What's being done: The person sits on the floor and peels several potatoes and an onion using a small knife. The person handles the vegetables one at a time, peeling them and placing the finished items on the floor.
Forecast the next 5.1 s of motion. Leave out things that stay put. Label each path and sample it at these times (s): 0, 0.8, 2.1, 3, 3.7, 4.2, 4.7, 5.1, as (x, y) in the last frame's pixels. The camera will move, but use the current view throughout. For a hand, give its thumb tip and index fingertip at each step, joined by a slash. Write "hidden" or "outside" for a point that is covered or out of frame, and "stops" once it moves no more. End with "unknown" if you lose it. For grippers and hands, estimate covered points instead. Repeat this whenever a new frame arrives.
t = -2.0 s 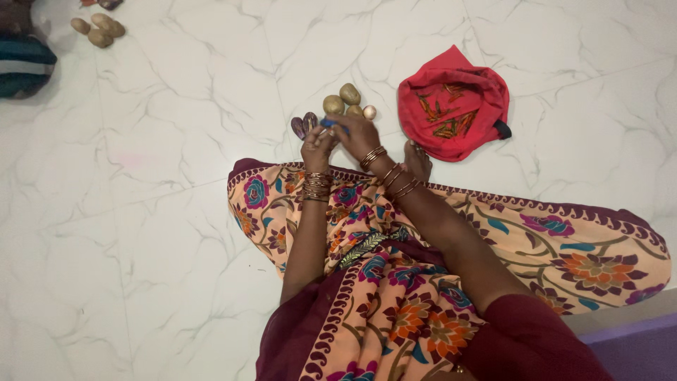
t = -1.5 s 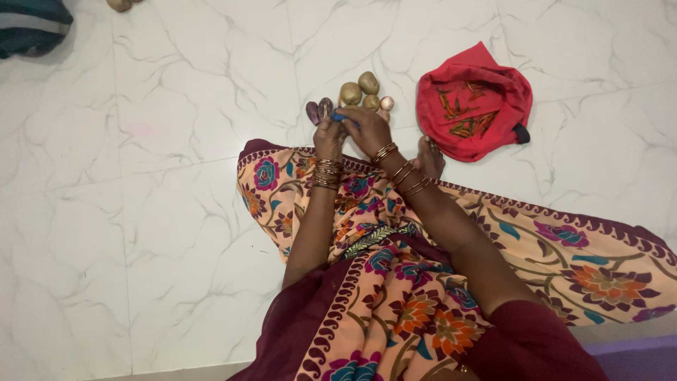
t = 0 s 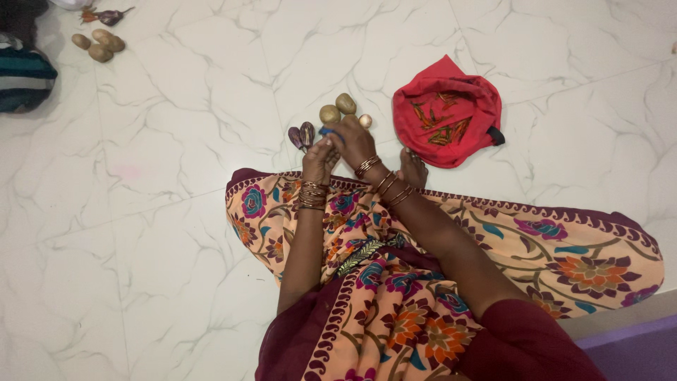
small blue peeler knife: (327, 131) (335, 125) (336, 126) (350, 111) (371, 100) (394, 109) (417, 107) (484, 122)
left hand: (329, 141)/(332, 136) (334, 144)/(335, 136) (329, 138)/(334, 136) (340, 139)/(336, 132) (336, 155)/(331, 154) (337, 151)/(334, 151) (341, 154)/(335, 154) (344, 151)/(337, 154)
right hand: (330, 135)/(327, 126) (336, 130)/(333, 120) (338, 130)/(335, 121) (350, 115)/(350, 106) (372, 99)/(372, 93) (393, 104)/(395, 102) (413, 98)/(416, 92) (485, 111)/(479, 105)

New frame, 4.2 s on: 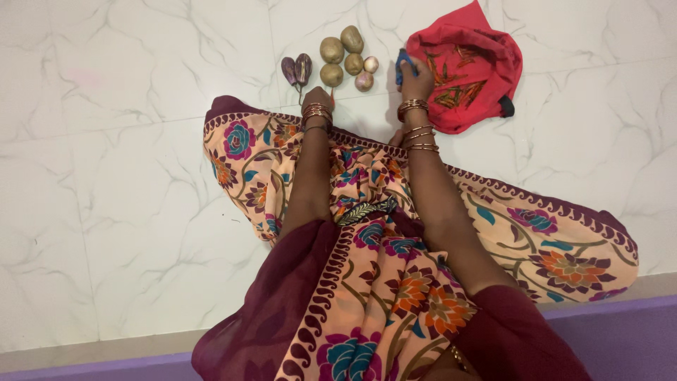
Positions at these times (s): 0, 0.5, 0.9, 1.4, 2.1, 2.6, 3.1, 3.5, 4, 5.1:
small blue peeler knife: (403, 61) (430, 64) (493, 95) (480, 93) (462, 89) (474, 87) (460, 78) (378, 62) (362, 68) (347, 70)
orange-red chili pepper: hidden hidden hidden hidden hidden (453, 81) (455, 73) (360, 68) (349, 76) hidden
left hand: (329, 98)/(325, 97) (331, 102)/(324, 101) (335, 99)/(327, 101) (341, 102)/(332, 102) (345, 102)/(335, 102) (347, 102)/(339, 104) (348, 96)/(340, 96) (333, 71)/(346, 78) (348, 81)/(353, 83) (339, 79)/(341, 78)
right hand: (403, 56)/(404, 54) (428, 53)/(432, 46) (497, 84)/(493, 76) (489, 87)/(480, 77) (450, 68)/(456, 77) (459, 66)/(466, 78) (449, 62)/(457, 56) (371, 66)/(370, 55) (358, 72)/(357, 62) (349, 71)/(345, 63)

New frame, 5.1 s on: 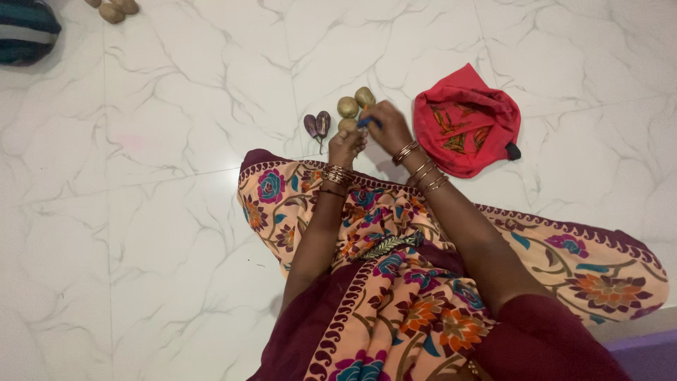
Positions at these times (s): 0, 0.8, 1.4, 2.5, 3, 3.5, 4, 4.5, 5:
small blue peeler knife: (366, 122) (381, 119) (368, 125) (350, 133) (354, 131) (350, 135) (365, 122) (365, 122) (349, 132)
orange-red chili pepper: hidden (373, 131) (360, 134) (346, 123) (349, 123) (352, 123) (359, 131) (358, 130) (356, 121)
left hand: (360, 130)/(361, 129) (371, 138)/(373, 136) (362, 137)/(366, 133) (346, 133)/(349, 130) (350, 131)/(353, 128) (346, 129)/(349, 123) (355, 135)/(357, 132) (354, 134)/(356, 133) (351, 132)/(352, 128)
right hand: (368, 123)/(364, 117) (383, 120)/(380, 110) (367, 128)/(362, 119) (354, 137)/(348, 127) (357, 135)/(351, 125) (354, 137)/(348, 128) (366, 125)/(362, 114) (365, 124)/(361, 113) (353, 137)/(347, 127)

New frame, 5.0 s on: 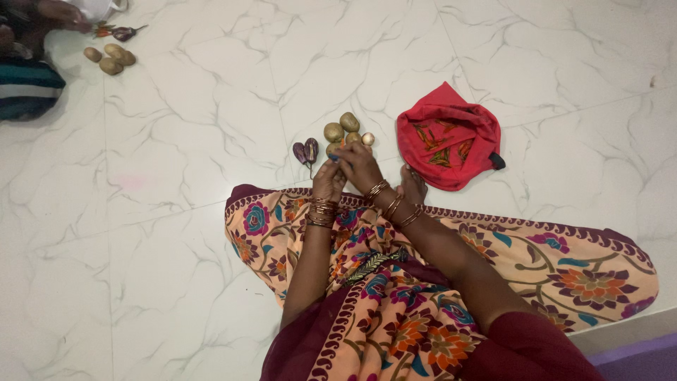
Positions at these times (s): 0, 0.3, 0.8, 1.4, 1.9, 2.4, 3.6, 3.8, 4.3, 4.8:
small blue peeler knife: (334, 158) (345, 149) (345, 151) (339, 157) (330, 165) (351, 148) (352, 144) (346, 146) (354, 138) (335, 156)
orange-red chili pepper: (342, 147) (339, 156) (343, 158) (340, 165) (341, 160) (342, 155) (344, 152) (332, 150) (346, 150) (344, 151)
right hand: (339, 162)/(333, 153) (348, 151)/(342, 141) (347, 153)/(343, 144) (344, 160)/(337, 151) (336, 169)/(330, 161) (353, 151)/(347, 142) (354, 146)/(348, 137) (348, 150)/(343, 141) (357, 140)/(351, 131) (340, 160)/(334, 152)

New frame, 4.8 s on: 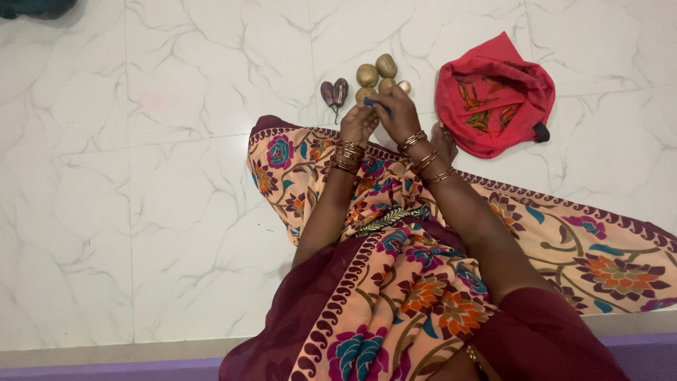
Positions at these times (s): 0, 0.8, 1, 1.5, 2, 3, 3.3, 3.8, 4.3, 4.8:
small blue peeler knife: (371, 102) (368, 102) (384, 92) (366, 105) (378, 92) (362, 106) (385, 91) (369, 99) (362, 104) (385, 89)
orange-red chili pepper: (380, 98) (375, 100) (374, 100) (369, 100) (364, 100) (372, 103) (375, 103) (369, 98) (364, 92) (370, 102)
right hand: (375, 107)/(370, 97) (373, 107)/(368, 96) (388, 93)/(385, 81) (370, 110)/(367, 99) (378, 97)/(375, 84) (367, 112)/(363, 101) (387, 95)/(385, 84) (373, 106)/(371, 93) (366, 111)/(364, 100) (385, 94)/(385, 81)

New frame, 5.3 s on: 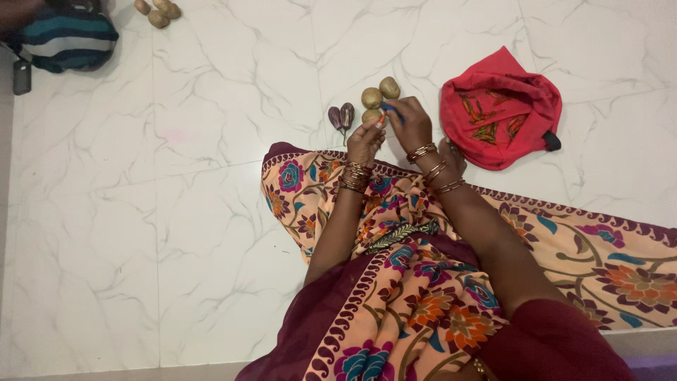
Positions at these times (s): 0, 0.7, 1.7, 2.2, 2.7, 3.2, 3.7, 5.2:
small blue peeler knife: (389, 108) (381, 115) (382, 107) (394, 106) (375, 117) (369, 121) (387, 107) (386, 104)
right hand: (389, 112)/(389, 101) (383, 118)/(381, 109) (386, 112)/(381, 103) (396, 109)/(393, 99) (379, 120)/(376, 113) (374, 125)/(372, 116) (388, 110)/(386, 100) (395, 109)/(388, 101)

